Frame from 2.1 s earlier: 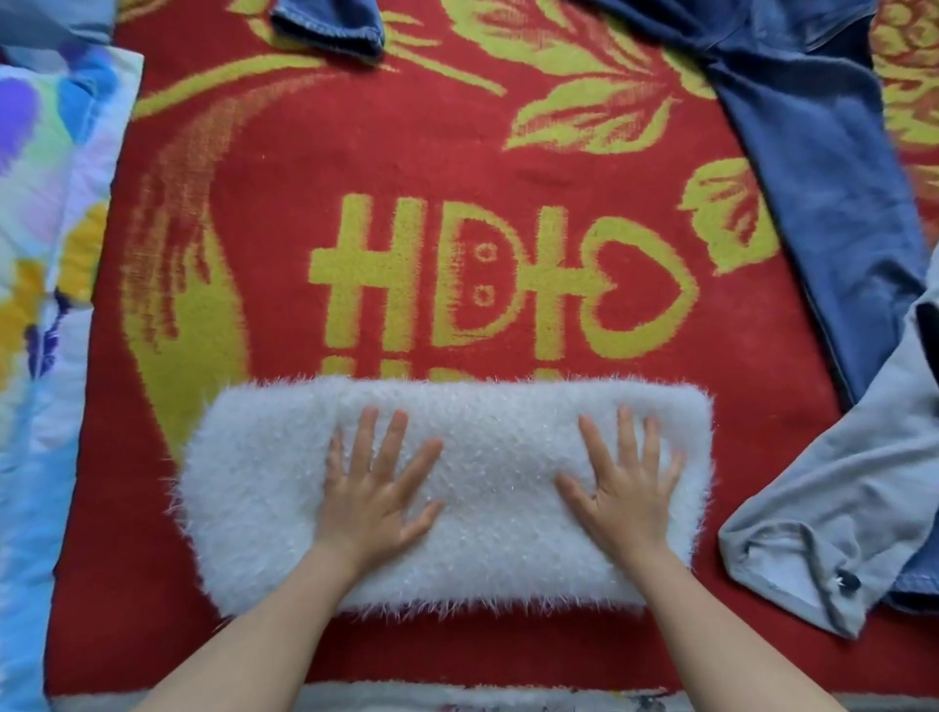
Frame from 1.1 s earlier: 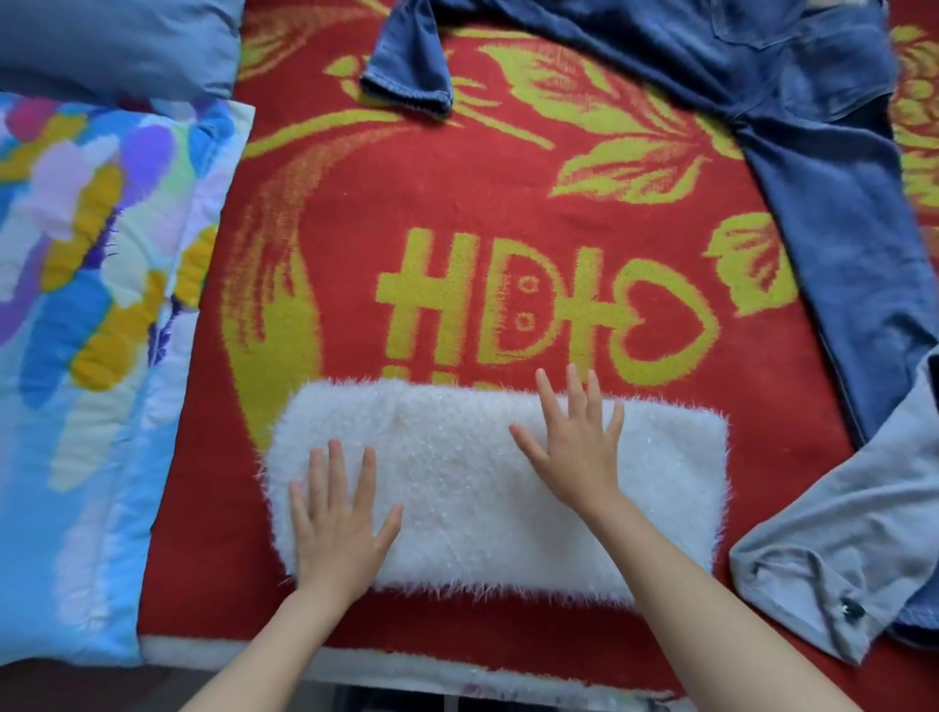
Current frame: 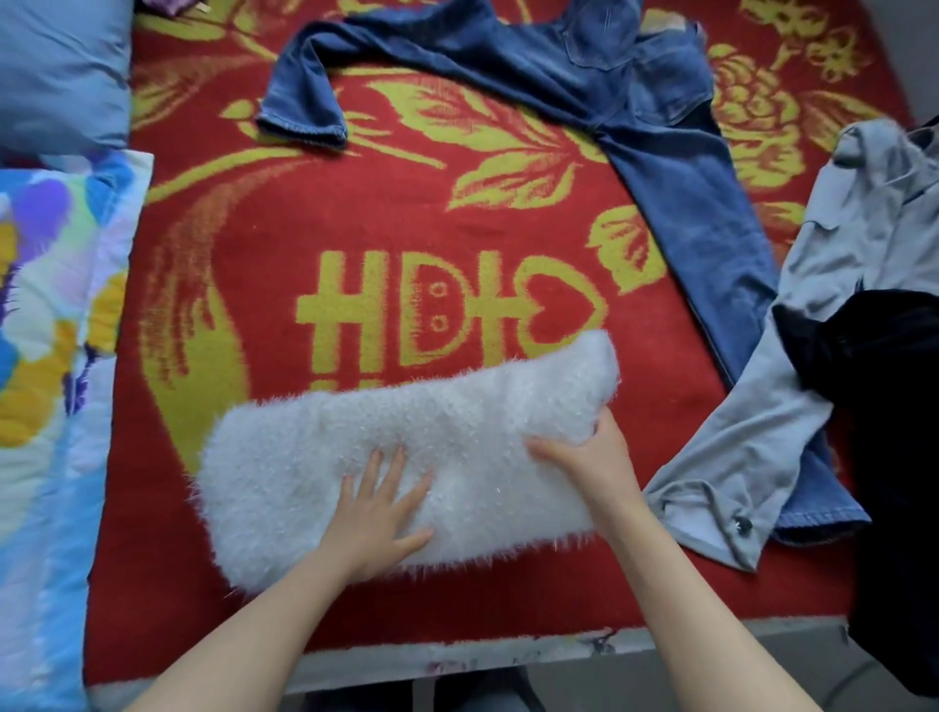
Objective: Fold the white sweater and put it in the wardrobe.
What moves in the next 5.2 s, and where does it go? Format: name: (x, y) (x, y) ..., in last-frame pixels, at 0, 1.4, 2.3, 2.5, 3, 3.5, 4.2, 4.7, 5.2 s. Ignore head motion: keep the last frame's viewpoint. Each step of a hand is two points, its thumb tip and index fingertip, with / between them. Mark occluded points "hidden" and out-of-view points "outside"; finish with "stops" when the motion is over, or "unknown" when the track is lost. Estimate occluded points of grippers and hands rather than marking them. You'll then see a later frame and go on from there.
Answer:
white fuzzy sweater: (418, 470) (259, 492) (266, 479) (275, 484) (277, 477) (297, 470) (278, 481) (269, 482) (261, 501)
left hand: (441, 541)/(428, 458) (272, 424)/(272, 379) (255, 452)/(183, 399) (273, 511)/(155, 510) (270, 527)/(161, 485) (313, 615)/(269, 503) (295, 510)/(210, 481) (296, 518)/(184, 482) (263, 519)/(189, 505)
right hand: (518, 441)/(552, 400) (281, 485)/(287, 418) (298, 477)/(321, 416) (291, 490)/(311, 419) (331, 593)/(275, 494) (314, 600)/(292, 528) (290, 470)/(257, 380) (302, 456)/(367, 365) (270, 475)/(217, 380)

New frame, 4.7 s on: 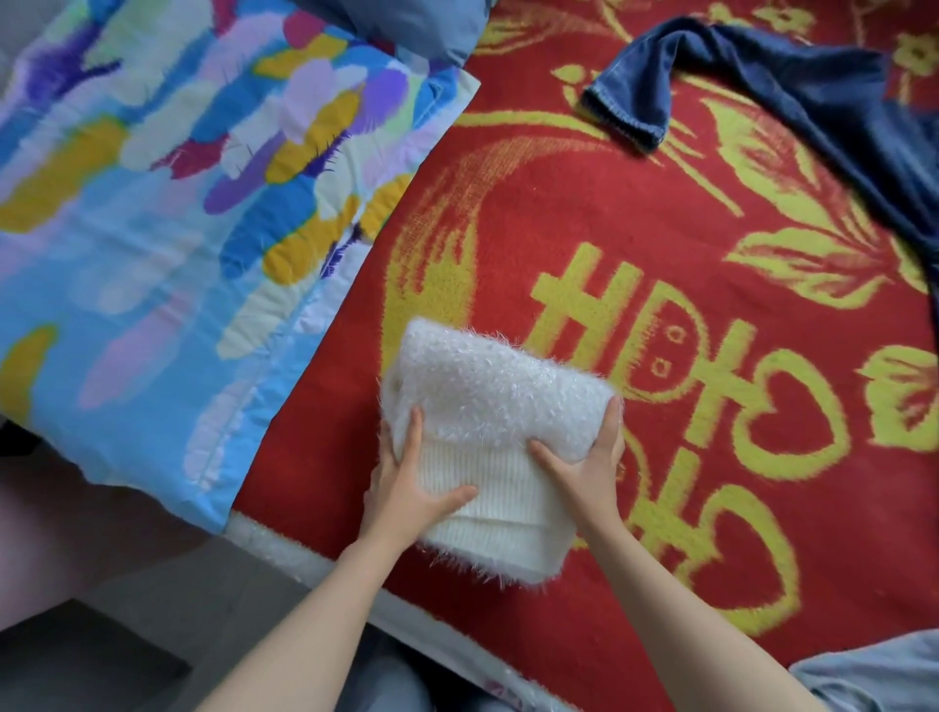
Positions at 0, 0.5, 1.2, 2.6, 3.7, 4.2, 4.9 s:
white fuzzy sweater: (491, 448) (478, 468) (468, 468) hidden hidden hidden outside
left hand: (485, 490)/(415, 401) (464, 475)/(412, 424) (450, 469)/(358, 450) unknown
right hand: (519, 437)/(613, 385) (483, 437)/(481, 326) (463, 423)/(466, 348) unknown

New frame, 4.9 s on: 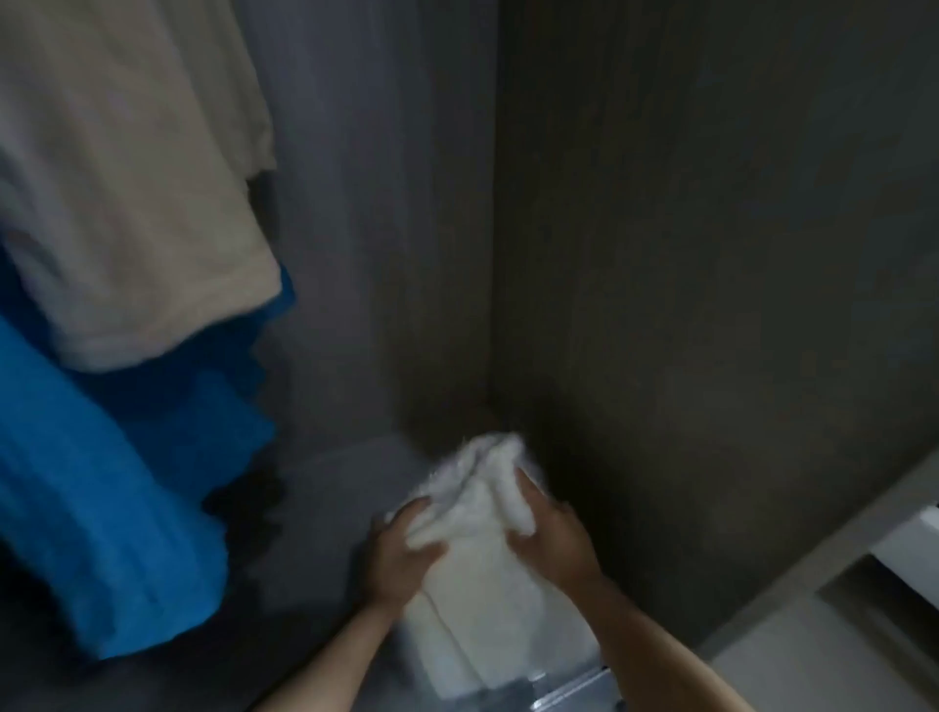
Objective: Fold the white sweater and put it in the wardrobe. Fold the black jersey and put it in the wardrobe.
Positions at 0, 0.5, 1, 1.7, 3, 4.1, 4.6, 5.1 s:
white fuzzy sweater: (484, 570) (470, 532) (475, 520) (459, 449) (510, 255) hidden hidden hidden
left hand: (449, 547)/(438, 493) (437, 501)/(389, 467) (479, 566)/(453, 524) (445, 490)/(439, 455) (744, 643)/(637, 424) unknown
right hand: (505, 519)/(512, 455) (470, 533)/(495, 492) (457, 514)/(472, 473) (485, 481)/(470, 459) unknown

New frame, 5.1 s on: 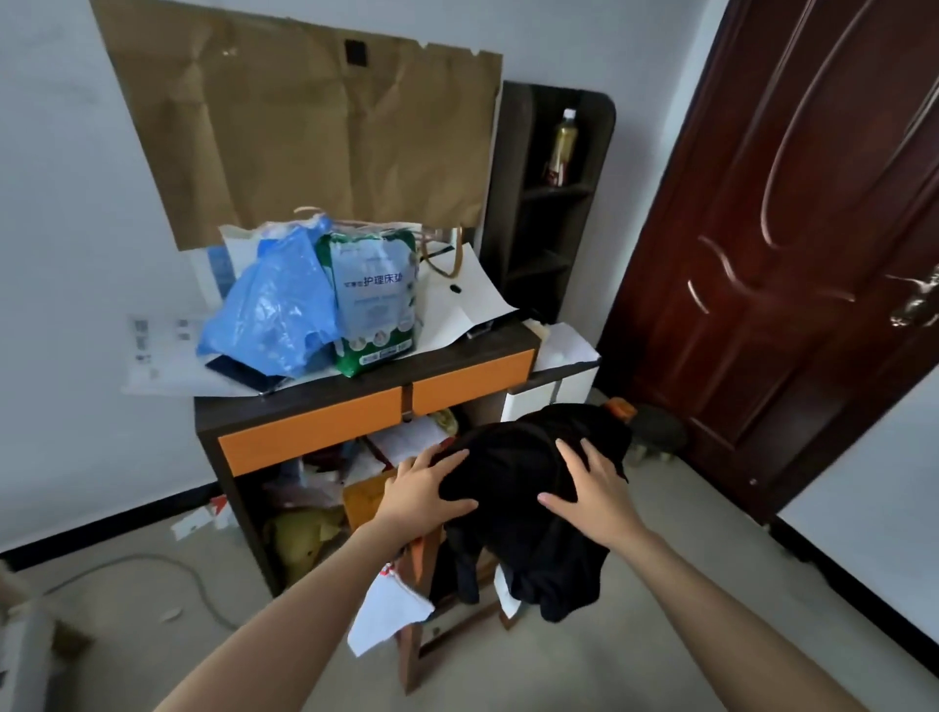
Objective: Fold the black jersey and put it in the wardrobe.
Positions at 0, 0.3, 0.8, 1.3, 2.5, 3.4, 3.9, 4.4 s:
black number 23 jersey: (514, 506) (518, 505) (500, 508) (376, 418) outside outside outside hidden
left hand: (473, 497)/(463, 445) (465, 478)/(467, 461) (447, 423)/(453, 411) (229, 345)/(228, 320) unknown
right hand: (539, 491)/(560, 435) (545, 485)/(564, 426) (547, 446)/(560, 441) (429, 309)/(444, 309) unknown

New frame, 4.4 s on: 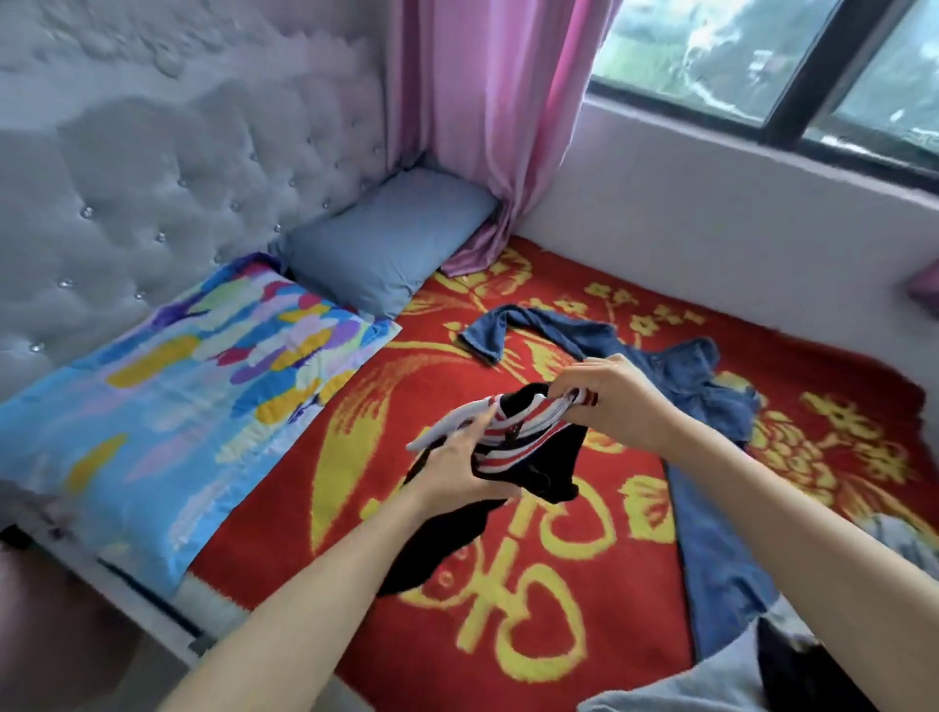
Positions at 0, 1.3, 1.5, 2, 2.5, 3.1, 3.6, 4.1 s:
black number 23 jersey: (491, 477) (561, 429) (527, 430) (473, 500) (477, 492) (464, 563) (459, 564) (456, 578)
left hand: (523, 486)/(500, 400) (474, 332)/(457, 312) (444, 305)/(446, 258) (334, 223)/(319, 49) (454, 273)/(424, 223) (391, 549)/(365, 511) (368, 637)/(342, 610) (323, 651)/(311, 680)
right hand: (557, 415)/(550, 404) (776, 269)/(791, 200) (765, 378)/(736, 330) (844, 308)/(894, 305) (629, 314)/(674, 298) (532, 594)/(558, 577) (534, 701)/(563, 689) outside

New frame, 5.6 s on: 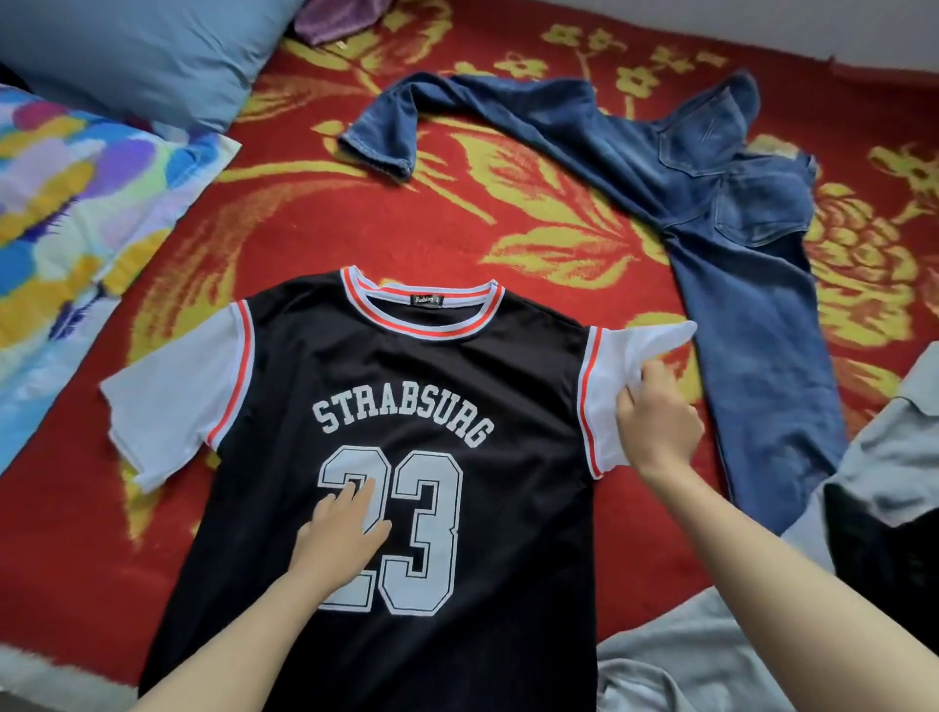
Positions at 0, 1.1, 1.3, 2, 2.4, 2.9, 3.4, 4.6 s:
black number 23 jersey: (403, 521) (384, 515) (295, 491) (375, 506) (394, 472) (405, 456) (392, 450) (378, 565)
left hand: (385, 512)/(367, 467) (158, 404)/(157, 418) (133, 324)/(130, 334) (308, 409)/(310, 372) (300, 330)/(296, 284) (313, 307)/(311, 260) (283, 286)/(291, 283) (293, 425)/(296, 373)
right hand: (633, 389)/(647, 382) (277, 401)/(305, 373) (309, 400)/(333, 383) (469, 431)/(496, 403) (547, 347)/(550, 312) (540, 318)/(546, 299) (562, 320)/(558, 327) (527, 442)/(521, 393)

